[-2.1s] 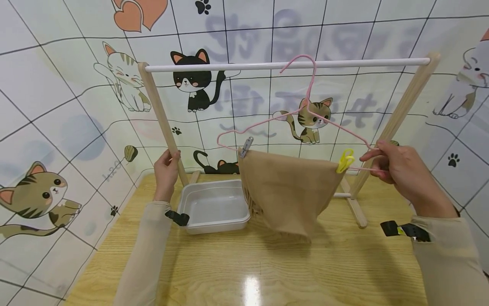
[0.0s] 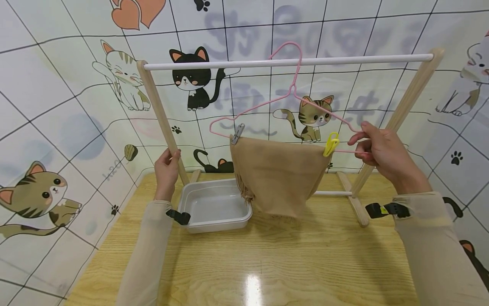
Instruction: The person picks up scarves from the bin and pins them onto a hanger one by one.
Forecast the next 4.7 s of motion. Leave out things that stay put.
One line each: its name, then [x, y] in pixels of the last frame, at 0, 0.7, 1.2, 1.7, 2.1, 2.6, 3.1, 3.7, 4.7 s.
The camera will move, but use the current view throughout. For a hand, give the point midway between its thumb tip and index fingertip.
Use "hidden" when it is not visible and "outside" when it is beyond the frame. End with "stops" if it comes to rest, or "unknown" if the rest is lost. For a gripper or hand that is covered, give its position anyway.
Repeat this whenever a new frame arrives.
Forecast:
left hand: [180, 149] [180, 148] [180, 149] [180, 148] [180, 148] [180, 148] [180, 148] [180, 148] [171, 154]
right hand: [357, 134] [358, 138] [357, 143] [353, 147] [349, 152] [344, 151] [344, 155] [349, 158] [362, 160]

